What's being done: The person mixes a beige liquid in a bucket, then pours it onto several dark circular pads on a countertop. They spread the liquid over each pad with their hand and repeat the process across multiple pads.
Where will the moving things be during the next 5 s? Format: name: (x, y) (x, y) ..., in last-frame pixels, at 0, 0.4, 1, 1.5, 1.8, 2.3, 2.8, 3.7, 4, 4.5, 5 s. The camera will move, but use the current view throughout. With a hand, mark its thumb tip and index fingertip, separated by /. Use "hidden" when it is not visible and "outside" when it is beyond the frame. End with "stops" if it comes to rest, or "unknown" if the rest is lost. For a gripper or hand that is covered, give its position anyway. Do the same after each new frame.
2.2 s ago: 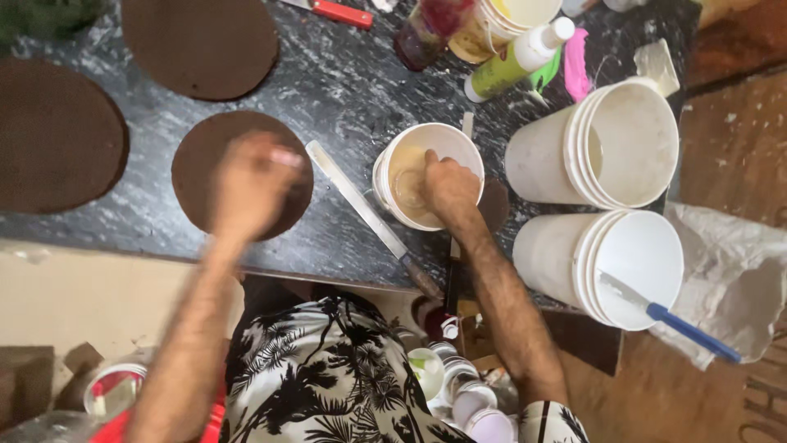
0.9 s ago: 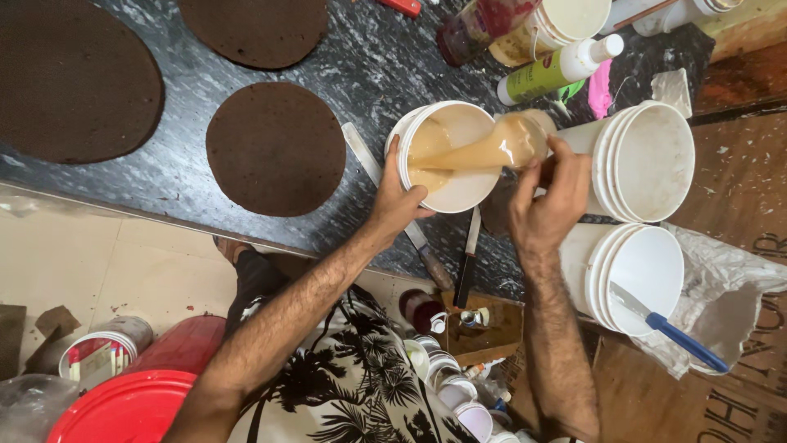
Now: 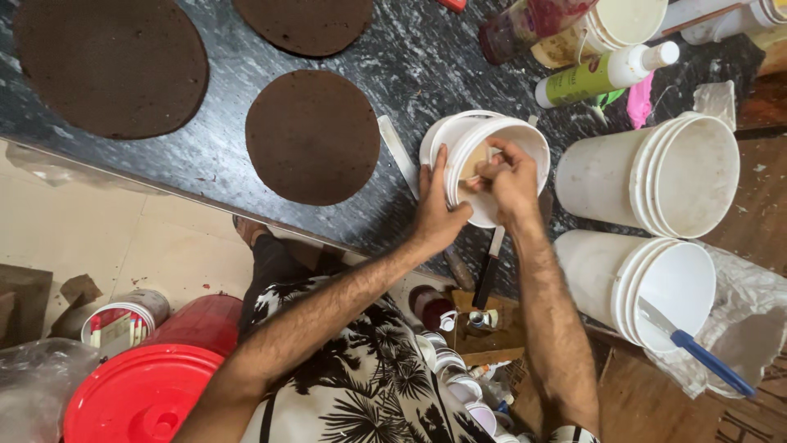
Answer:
small white bucket of beige liquid: (484, 169) (461, 140) (350, 153) stops
small clear plastic cup: (480, 166) (503, 152) (431, 122) (361, 116) (362, 118) (403, 115) (403, 128) (384, 85) (395, 122) (333, 89) (398, 77)
left hand: (460, 211)/(437, 152) (458, 175)/(422, 130) (322, 197)/(262, 142) (320, 196)/(253, 136) (324, 193)/(258, 133) (360, 205)/(308, 126) (331, 205)/(267, 140) (333, 175)/(270, 97) (363, 239)/(328, 156) (312, 180)/(236, 113) (351, 184)/(311, 99)
right hand: (482, 169)/(483, 143) (522, 165)/(525, 142) (451, 135)/(449, 103) (380, 121)/(379, 94) (381, 120)/(379, 94) (422, 121)/(421, 96) (423, 133)/(421, 106) (402, 92)/(402, 64) (414, 127)/(415, 99) (353, 94)/(356, 65) (417, 85)/(419, 58)

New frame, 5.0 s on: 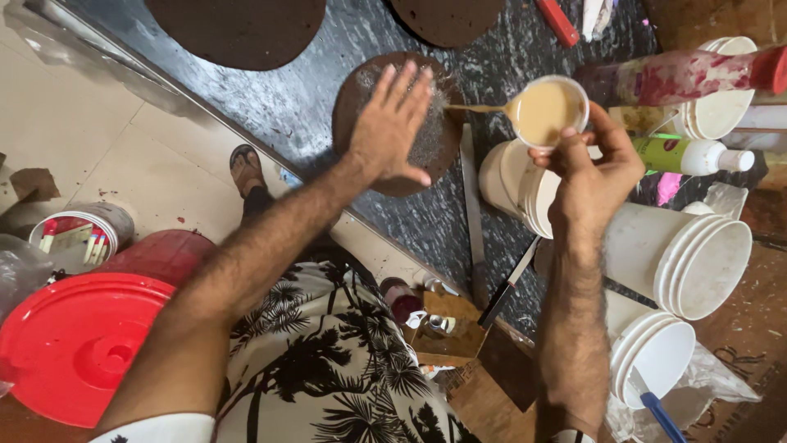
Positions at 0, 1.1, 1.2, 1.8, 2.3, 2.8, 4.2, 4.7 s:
small clear plastic cup: (550, 112) (493, 61) (510, 51) (552, 116) (495, 176) (441, 110) (450, 137) (493, 85)
left hand: (427, 184)/(424, 87) (393, 158)/(356, 63) (398, 152)/(367, 53) (435, 219)/(438, 129) (420, 212)/(351, 157) (401, 185)/(323, 122) (391, 189)/(337, 102) (427, 167)/(399, 71)
right hand: (568, 129)/(579, 104) (514, 73)/(526, 45) (530, 65)/(544, 37) (573, 131)/(587, 108) (517, 192)/(528, 168) (465, 129)/(475, 99) (463, 154)/(472, 135) (502, 118)/(513, 115)

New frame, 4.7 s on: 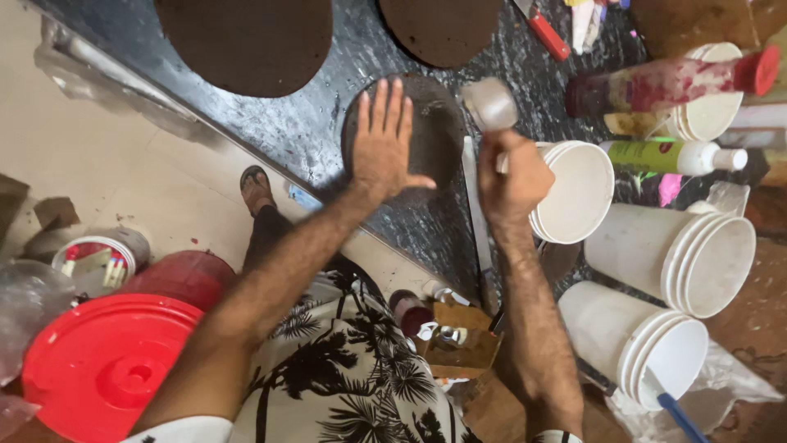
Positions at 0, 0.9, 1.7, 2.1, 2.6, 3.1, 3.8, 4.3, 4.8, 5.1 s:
small clear plastic cup: (489, 105) (551, 204) (547, 198) stops
smaller dark round cake layer: (405, 139) (405, 139) (404, 147) (418, 159) (438, 170) (420, 158) stops
dark round cake layer: (243, 32) (243, 32) (243, 32) (243, 32) (243, 32) (243, 32) (264, 16) (281, 30) (289, 51) (286, 52)
wooden-handled palette knife: (478, 224) (478, 224) (476, 232) (473, 237) (490, 192) (473, 242) (481, 227) (476, 205) stops
left hand: (432, 184)/(399, 95) (445, 197)/(436, 114) (385, 142)/(346, 97) (404, 165)/(399, 133) (420, 176)/(412, 146) (448, 208)/(464, 152) (260, 48)/outside (258, 34)/outside (265, 59)/(233, 11) (333, 79)/(316, 2)
right hand: (499, 136)/(509, 132) (574, 226)/(590, 222) (470, 257)/(493, 246) (474, 264)/(480, 265) (491, 225)/(498, 222) (471, 267)/(484, 257) (471, 257)/(487, 247) (461, 257)/(478, 247) (449, 278)/(465, 269) (421, 200)/(455, 185)

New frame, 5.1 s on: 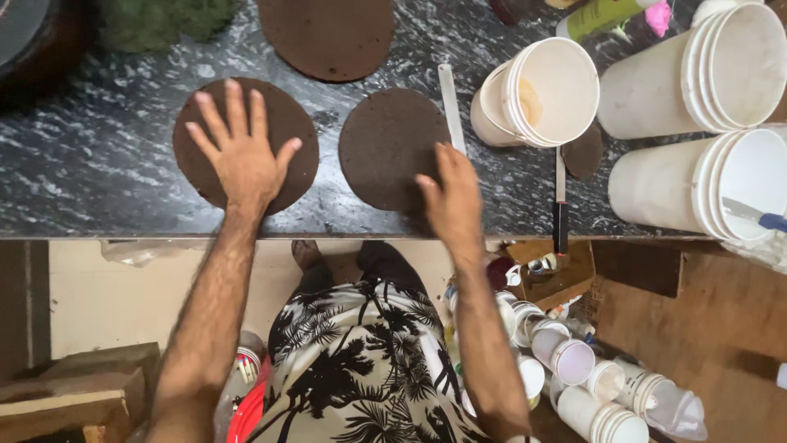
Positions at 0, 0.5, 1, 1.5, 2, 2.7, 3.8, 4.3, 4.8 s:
small white bucket of beige liquid: (536, 94) (536, 94) (544, 93) (519, 53) (498, 44) (495, 41) (480, 31) stops
small clear plastic cup: (529, 103) (529, 103) (524, 102) (506, 71) (493, 34) (502, 14) (526, 6) (533, 22) outside
dark round cake layer: (246, 146) (260, 120) stops
left hand: (291, 140)/(240, 94) (398, 169)/(357, 129) (550, 115)/(513, 62) (505, 92)/(489, 11) (485, 73)/(454, 1) (485, 66)/(451, 3) outside outside outside
right hand: (420, 183)/(439, 152) (446, 179)/(447, 152) (549, 91)/(553, 72) (523, 48)/(522, 36) (521, 29)/(521, 10) (530, 6)/outside outside (550, 11)/outside outside

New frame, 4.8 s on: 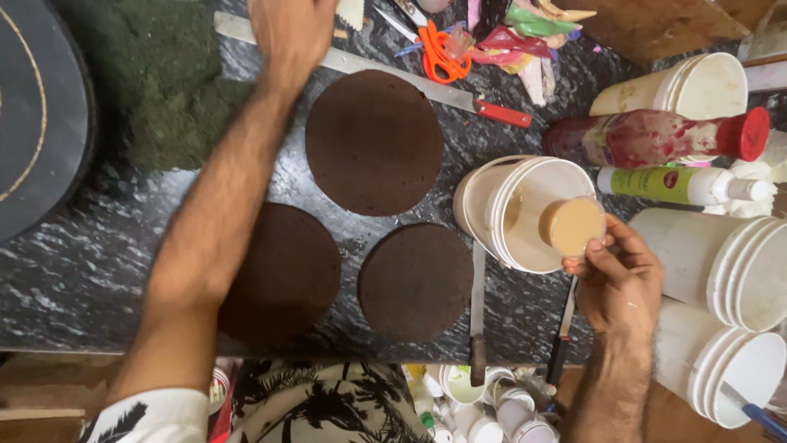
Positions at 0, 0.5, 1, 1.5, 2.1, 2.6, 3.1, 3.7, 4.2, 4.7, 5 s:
small clear plastic cup: (574, 226) (495, 171) (458, 149) (446, 133) (459, 165) (424, 104) (477, 152) (406, 113) (475, 82) (455, 191) (388, 148)
small black card with gold lettering: (338, 34) (312, 29) stops
left hand: (331, 20)/outside (331, 145)/(299, 120) (306, 141)/(262, 94) (386, 207)/(322, 131) (393, 260)/(363, 167) (361, 181)/(278, 99) (397, 266)/(383, 175) (359, 192)/(279, 113) (397, 185)/(372, 86) (384, 266)/(333, 188) (355, 213)/(275, 144)
right hand: (592, 244)/(597, 217) (522, 189)/(523, 156) (483, 165)/(487, 135) (473, 146)/(475, 117) (478, 176)/(487, 148) (450, 119)/(455, 85) (499, 168)/(508, 138) (430, 129)/(440, 95) (497, 97)/(507, 69) (479, 200)/(490, 171) (415, 166)/(422, 132)

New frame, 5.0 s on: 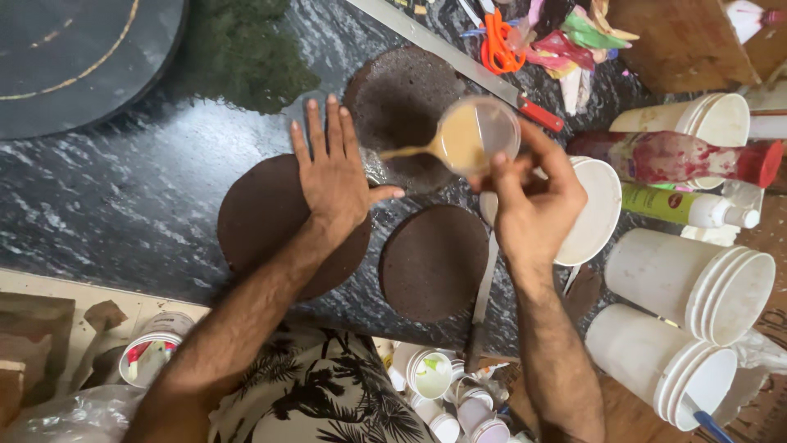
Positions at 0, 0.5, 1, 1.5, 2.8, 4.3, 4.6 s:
small clear plastic cup: (477, 135) (540, 83) (539, 111) (476, 152) (617, 254) (533, 241) (533, 241)
smaller dark round cake layer: (435, 262) (435, 262) (435, 262) (435, 262) (435, 262) (436, 292) (440, 295)
wooden-handled palette knife: (483, 295) (483, 295) (483, 295) (483, 295) (483, 295) (482, 330) (501, 345)
left hand: (402, 194)/(338, 108) (434, 184)/(419, 83) (424, 166)/(377, 68) (405, 210)/(353, 117) (322, 14)/outside (419, 305)/(419, 271) (418, 309)/(415, 277)
right hand: (502, 158)/(516, 126) (559, 98)/(578, 69) (559, 128)/(579, 106) (498, 163)/(511, 142) (629, 276)/(656, 273) (473, 357)/(488, 342) (498, 363)/(514, 355)

